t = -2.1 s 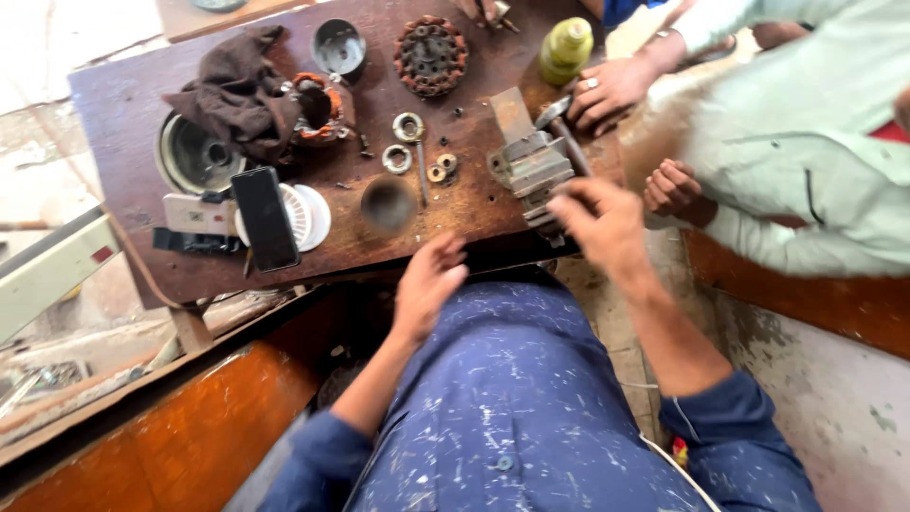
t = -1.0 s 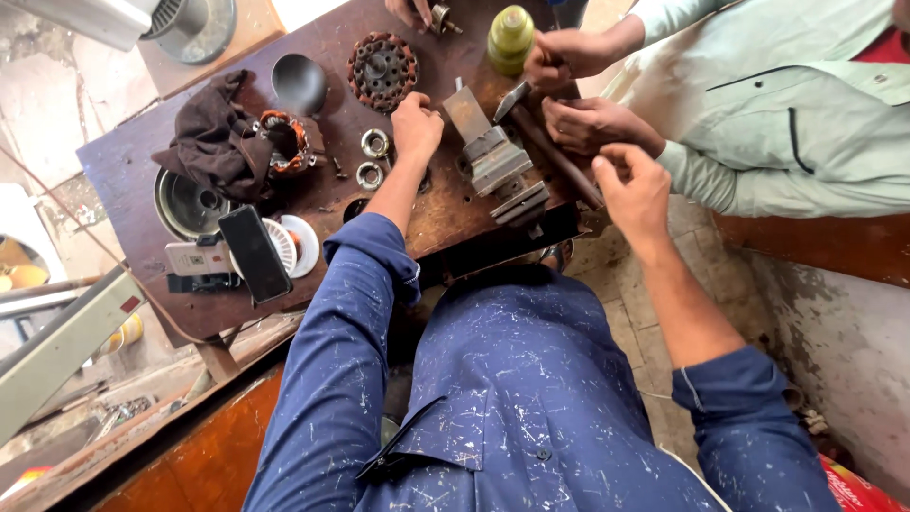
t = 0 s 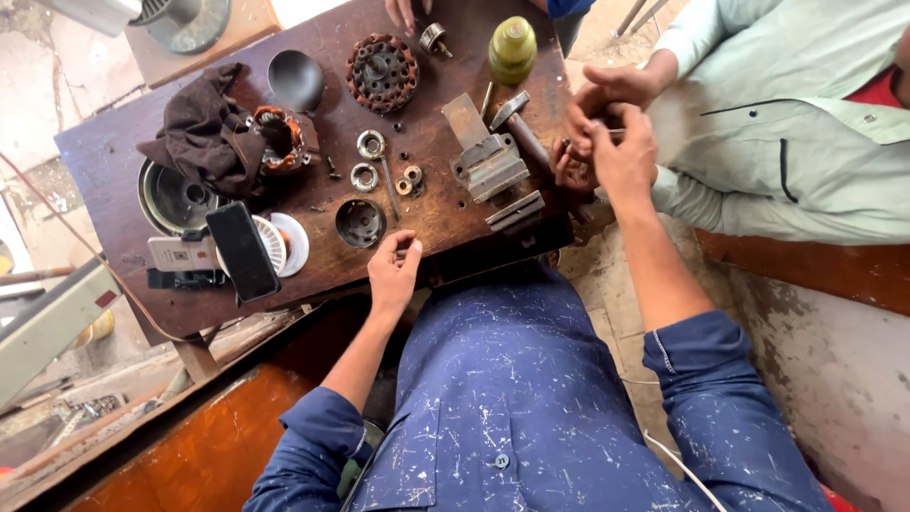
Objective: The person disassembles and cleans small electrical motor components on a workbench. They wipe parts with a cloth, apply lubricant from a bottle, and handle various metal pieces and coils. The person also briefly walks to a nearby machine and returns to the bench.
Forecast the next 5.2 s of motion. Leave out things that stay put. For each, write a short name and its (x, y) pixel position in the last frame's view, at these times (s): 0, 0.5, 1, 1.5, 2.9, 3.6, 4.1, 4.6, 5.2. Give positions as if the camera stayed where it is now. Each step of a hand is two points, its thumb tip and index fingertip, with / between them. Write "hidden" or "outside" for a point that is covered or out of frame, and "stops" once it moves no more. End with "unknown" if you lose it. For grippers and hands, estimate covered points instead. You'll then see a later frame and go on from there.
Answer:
small metal bushing: hidden hidden hidden (585, 126) hidden (433, 136) hidden hidden (426, 149)
left hand: (417, 243)/(415, 234) (417, 265)/(415, 257) (424, 254)/(422, 245) (416, 259)/(417, 252) (409, 268)/(409, 261) (381, 297)/(383, 291) (379, 287)/(381, 281) (381, 284)/(381, 276) (373, 240)/(366, 243)
right hand: (600, 120)/(611, 112) (614, 140)/(617, 130) (569, 148)/(577, 128) (573, 157)/(576, 166) (549, 108)/(563, 96) (443, 143)/(437, 130) (440, 171)/(434, 168) (449, 171)/(441, 168) (438, 165)/(436, 161)

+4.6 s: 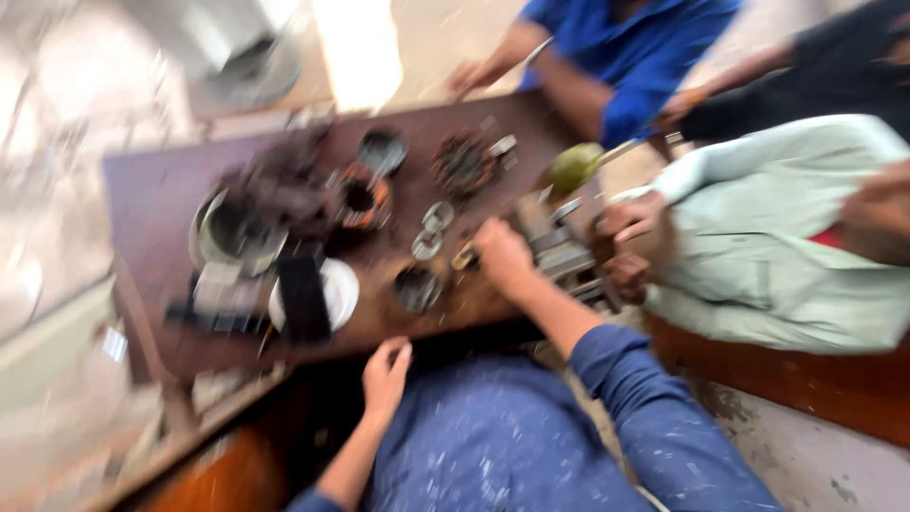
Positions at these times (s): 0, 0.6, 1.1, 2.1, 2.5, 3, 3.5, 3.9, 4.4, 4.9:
round dark metal motor end cap: (417, 287) (413, 291) (412, 312) (467, 308) (466, 308) (470, 306) (427, 329) (412, 314) (413, 309) (416, 306)
small tan ring washer: (461, 262) (461, 262) (461, 262) (461, 262) (461, 262) (461, 262) (461, 262) (455, 262) (418, 308) (419, 305)
left hand: (405, 348)/(403, 340) (409, 303)/(396, 305) (414, 326)/(403, 303) (472, 333)/(459, 298) (471, 330)/(462, 298) (473, 332)/(467, 300) (424, 345)/(422, 320) (415, 330)/(409, 308) (419, 326)/(416, 302) (423, 325)/(420, 301)
right hand: (490, 250)/(482, 246) (485, 243)/(483, 239) (447, 290)/(447, 278) (473, 318)/(465, 302) (472, 317)/(466, 302) (477, 315)/(474, 303) (477, 257)/(479, 243) (457, 262)/(461, 249) (428, 305)/(430, 295) (427, 308)/(428, 297)

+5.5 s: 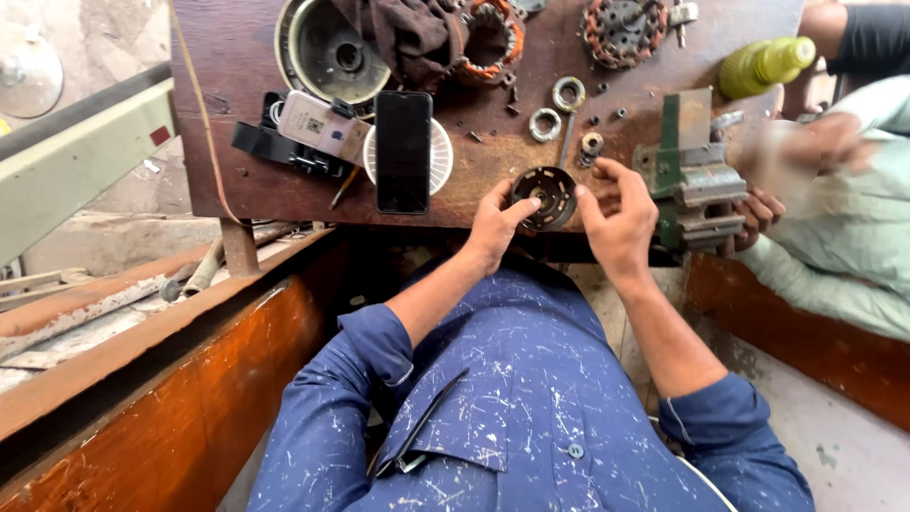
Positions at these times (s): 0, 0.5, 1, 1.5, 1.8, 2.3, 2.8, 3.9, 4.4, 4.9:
round dark metal motor end cap: (543, 198) (552, 213) (551, 211) (573, 244) (558, 326) (536, 481) outside outside outside outside
left hand: (534, 202)/(534, 189) (547, 203)/(549, 197) (546, 205)/(542, 198) (566, 243)/(553, 233) (549, 317)/(533, 311) (533, 482)/(520, 475) outside outside outside outside
right hand: (575, 193)/(587, 167) (559, 209)/(566, 185) (553, 214)/(559, 185) (574, 252)/(564, 227) (565, 345)/(542, 331) (536, 496)/(517, 489) (491, 497)/(476, 481) outside outside outside

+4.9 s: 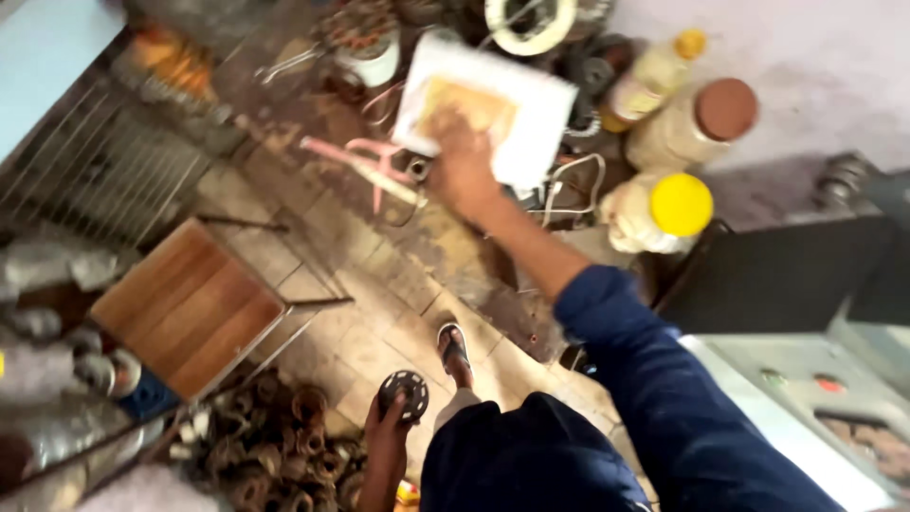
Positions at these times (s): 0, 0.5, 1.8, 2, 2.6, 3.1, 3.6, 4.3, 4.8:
round dark metal motor end cap: (402, 397) (393, 398) (429, 385) (422, 450) outside outside (397, 455) (409, 456) outside
folded newspaper: (483, 111) (467, 120) stops
left hand: (402, 397)/(399, 386) (392, 395)/(388, 388) (422, 393)/(418, 378) (415, 464)/(410, 439) outside outside (396, 472)/(394, 451) (401, 464)/(407, 447) outside/(513, 511)
right hand: (441, 166)/(440, 123) (676, 105)/(771, 75) (472, 188)/(482, 168) (425, 292)/(424, 274) (300, 384)/(293, 376) (450, 377)/(463, 366) (561, 389)/(573, 371) outside outside

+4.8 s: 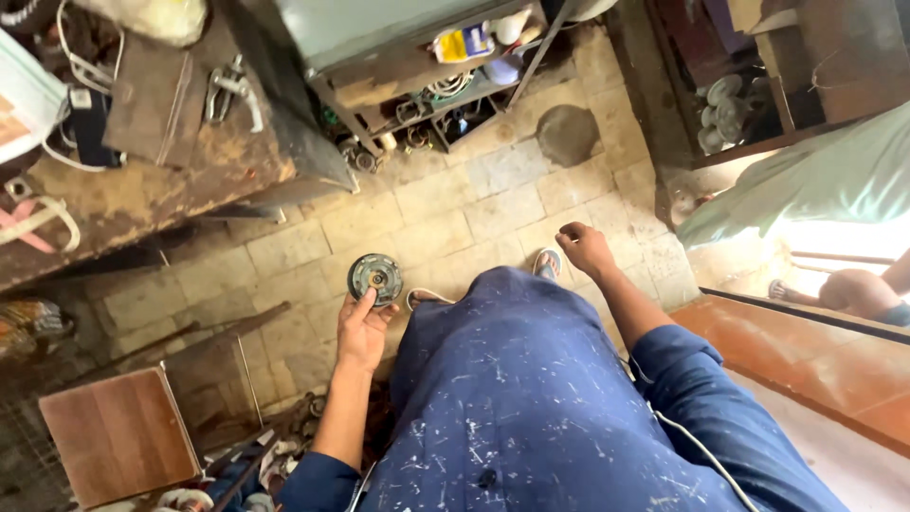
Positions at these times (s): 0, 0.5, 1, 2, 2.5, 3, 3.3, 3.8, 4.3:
round dark metal motor end cap: (374, 280) (488, 236) (509, 226) (424, 263) (323, 309) (260, 294) (213, 270) (148, 272) (74, 265)
folded newspaper: (21, 97) (21, 97) (21, 97) (21, 97) (21, 97) (21, 97) (21, 97) (21, 97) outside
left hand: (371, 289)/(371, 276) (485, 246)/(487, 234) (506, 239)/(503, 225) (423, 275)/(421, 263) (324, 320)/(327, 308) (257, 304)/(262, 294) (213, 281)/(219, 275) (142, 277)/(157, 272) (60, 274)/(81, 261)
right hand: (561, 235)/(564, 231) (662, 253)/(663, 257) (653, 222)/(653, 228) (572, 221)/(577, 210) (444, 212)/(452, 202) (347, 188)/(352, 183) (228, 165)/(225, 170) (15, 185)/outside outside

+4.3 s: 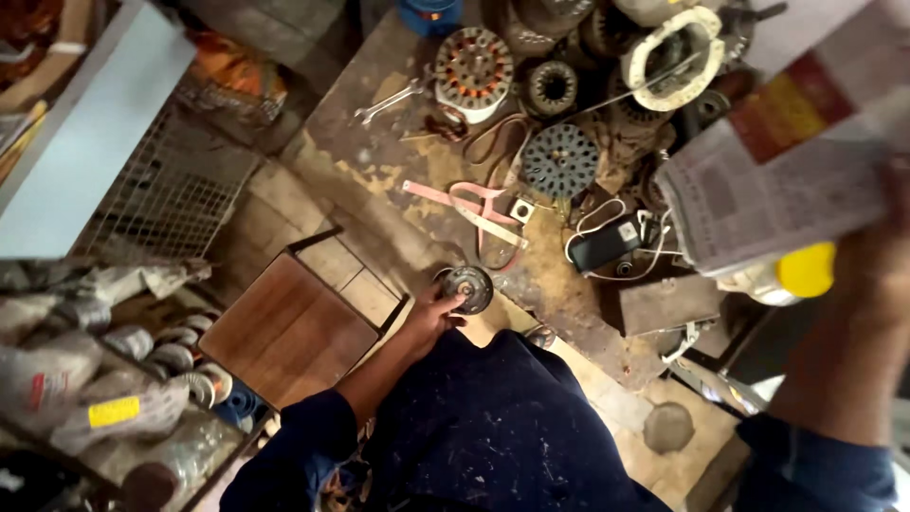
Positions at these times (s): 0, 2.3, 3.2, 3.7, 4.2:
folded newspaper: (789, 149) hidden hidden hidden (563, 123)
small cream-coloured tube: hidden hidden (757, 422) (735, 485) outside
right hand: (893, 172)/(860, 145) (761, 423)/(753, 416) (765, 421)/(748, 422) (738, 496)/(732, 485) outside

